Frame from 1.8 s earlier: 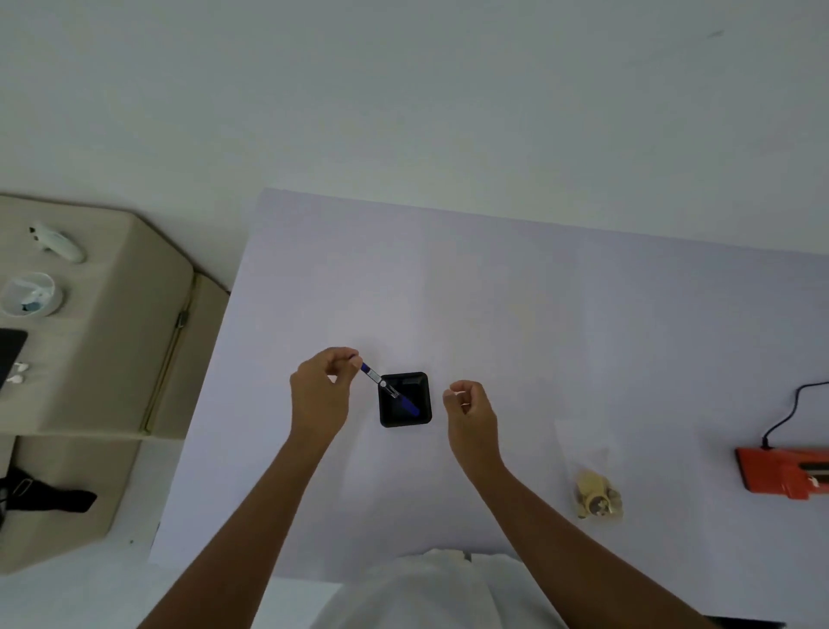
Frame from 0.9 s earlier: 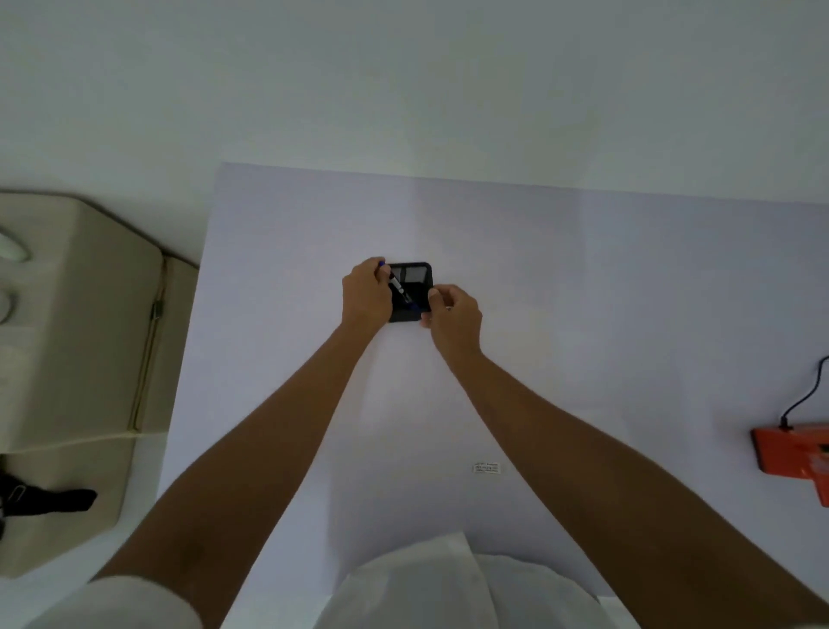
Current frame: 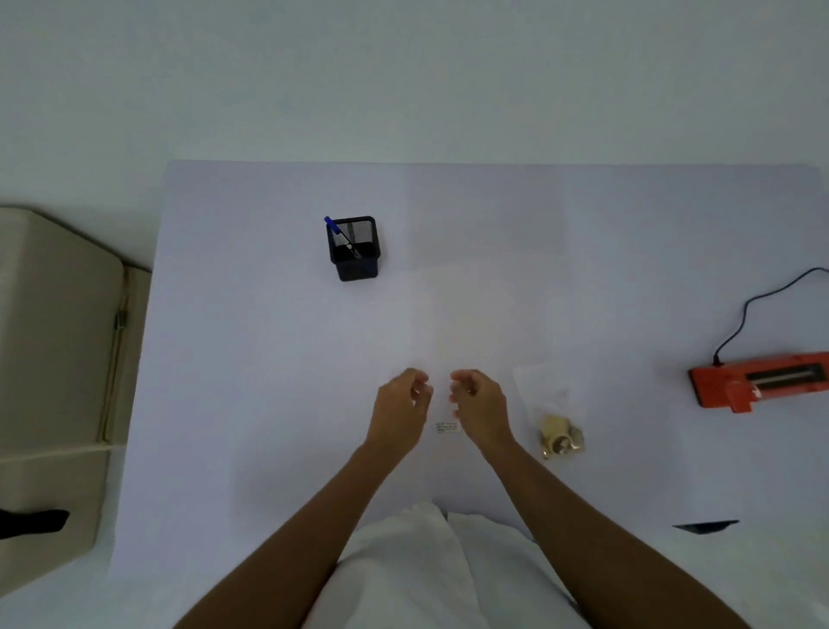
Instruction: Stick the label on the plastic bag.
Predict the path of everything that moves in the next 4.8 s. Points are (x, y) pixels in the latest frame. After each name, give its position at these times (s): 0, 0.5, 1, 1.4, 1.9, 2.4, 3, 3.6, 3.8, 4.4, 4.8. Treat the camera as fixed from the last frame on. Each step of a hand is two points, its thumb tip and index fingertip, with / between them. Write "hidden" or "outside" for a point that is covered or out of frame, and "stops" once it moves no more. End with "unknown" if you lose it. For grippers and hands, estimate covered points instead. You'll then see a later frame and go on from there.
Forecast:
small written label: (447, 425) (457, 428) (459, 432) (462, 425) (449, 417) (426, 399) (481, 426) (575, 410) (568, 404) (561, 392) (558, 393)
white label backing paper: hidden hidden hidden hidden hidden (433, 412) (469, 419) (442, 422) stops
left hand: (427, 385)/(427, 380) (452, 437)/(448, 424) (461, 432)/(453, 426) (457, 424)/(456, 431) (442, 416)/(443, 412) (419, 400)/(421, 397) (472, 429)/(483, 420) (539, 413)/(551, 411) (548, 406)/(551, 403) (555, 394)/(552, 403) (546, 394)/(546, 404)
right hand: (456, 384)/(450, 379) (476, 431)/(472, 424) (476, 437)/(468, 424) (465, 427)/(463, 421) (455, 421)/(454, 414) (444, 422)/(445, 422) (479, 408)/(468, 425) (585, 408)/(584, 398) (573, 402)/(572, 393) (561, 393)/(567, 389) (560, 393)/(566, 388)

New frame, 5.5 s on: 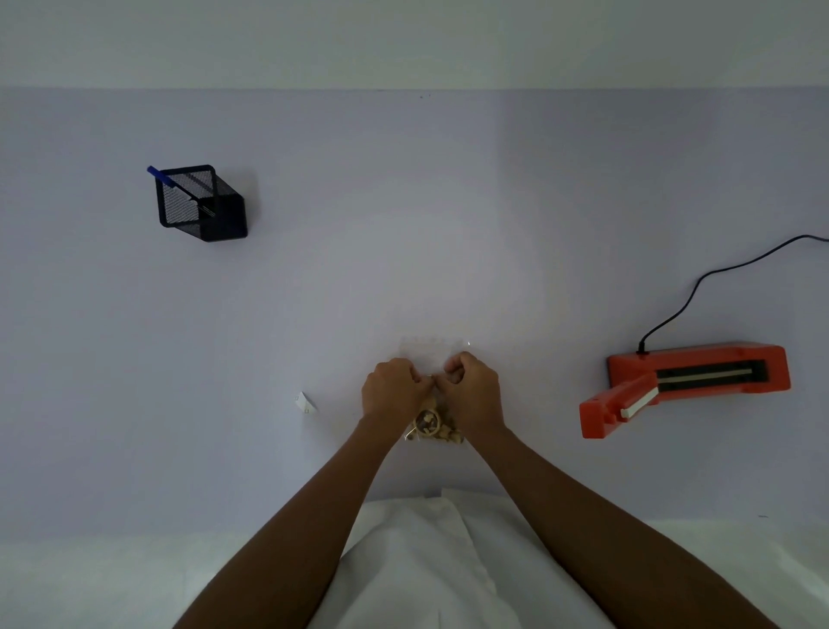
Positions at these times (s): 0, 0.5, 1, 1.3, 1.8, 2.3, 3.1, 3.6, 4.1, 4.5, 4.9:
small written label: (431, 379) (429, 381) (434, 380) (434, 380) (435, 379) (429, 376) (401, 219) stops
clear plastic bag of brass parts: (433, 409) (433, 409) (433, 409) (433, 409) (433, 409) (430, 402) (405, 244) stops
orange heat sealer: (690, 377) (690, 377) (690, 377) (690, 377) (690, 377) (690, 377) (690, 377) (690, 377) (690, 377) (704, 382) (667, 355)
left hand: (429, 377)/(417, 388) (421, 375)/(402, 389) (423, 370)/(401, 391) (419, 373)/(402, 387) (413, 377)/(406, 390) (399, 394)/(403, 400) (366, 256)/(377, 258) (379, 298)/(376, 286) (478, 416)/(473, 392) (617, 450)/(590, 401) (694, 436)/(659, 360)
right hand: (436, 378)/(446, 375) (434, 377)/(457, 371) (447, 369)/(462, 368) (454, 377)/(459, 371) (456, 379)/(459, 373) (460, 400)/(464, 402) (438, 261)/(440, 248) (439, 288)/(433, 269) (537, 423)/(545, 391) (702, 437)/(731, 403) outside

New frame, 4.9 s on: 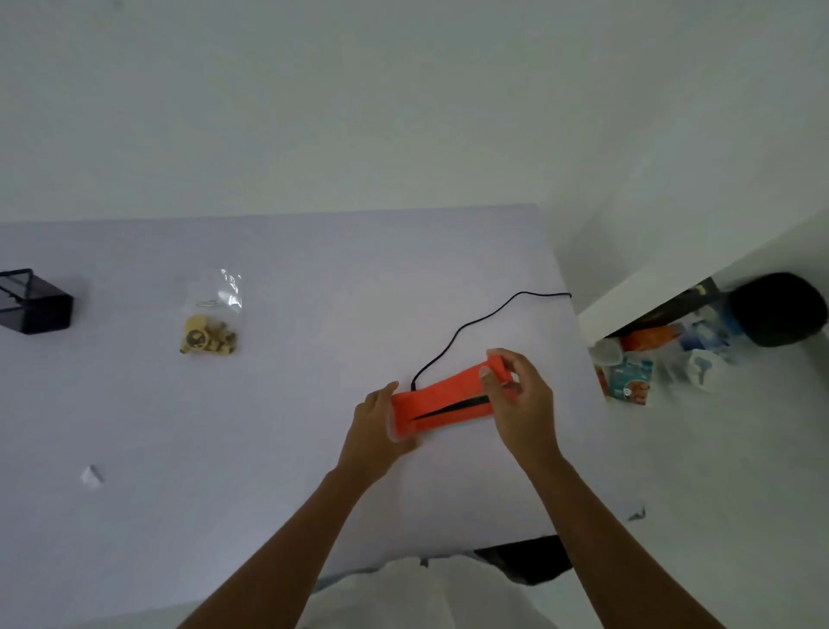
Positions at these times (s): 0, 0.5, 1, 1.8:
orange heat sealer: (452, 397) (458, 399) (441, 372) (416, 304)
left hand: (423, 444)/(395, 385) (424, 422)/(413, 375) (400, 389)/(402, 348) (392, 309)/(383, 264)
right hand: (485, 369)/(489, 353) (535, 363)/(525, 358) (499, 359)/(497, 355) (467, 289)/(470, 293)

